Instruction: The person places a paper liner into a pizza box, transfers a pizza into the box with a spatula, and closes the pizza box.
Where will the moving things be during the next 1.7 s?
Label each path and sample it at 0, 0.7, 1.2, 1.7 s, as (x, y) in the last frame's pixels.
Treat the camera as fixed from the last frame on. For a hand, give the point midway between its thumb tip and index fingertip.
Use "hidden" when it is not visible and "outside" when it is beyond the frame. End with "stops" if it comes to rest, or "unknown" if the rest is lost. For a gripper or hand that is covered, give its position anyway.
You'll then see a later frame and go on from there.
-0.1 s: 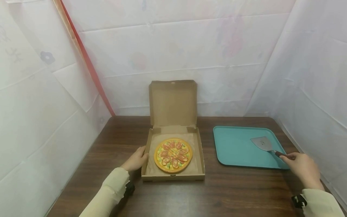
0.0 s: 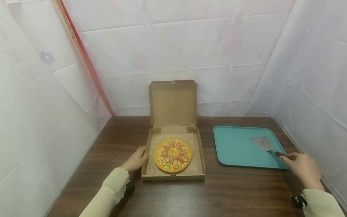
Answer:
left hand: (143, 149) (143, 147) (144, 140) (140, 119)
right hand: (281, 157) (260, 140) (220, 123) (201, 113)

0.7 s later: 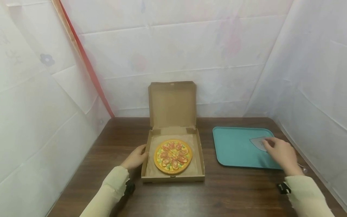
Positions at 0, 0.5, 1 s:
left hand: (143, 148) (143, 141) (140, 120)
right hand: (259, 141) (219, 124) (200, 114)

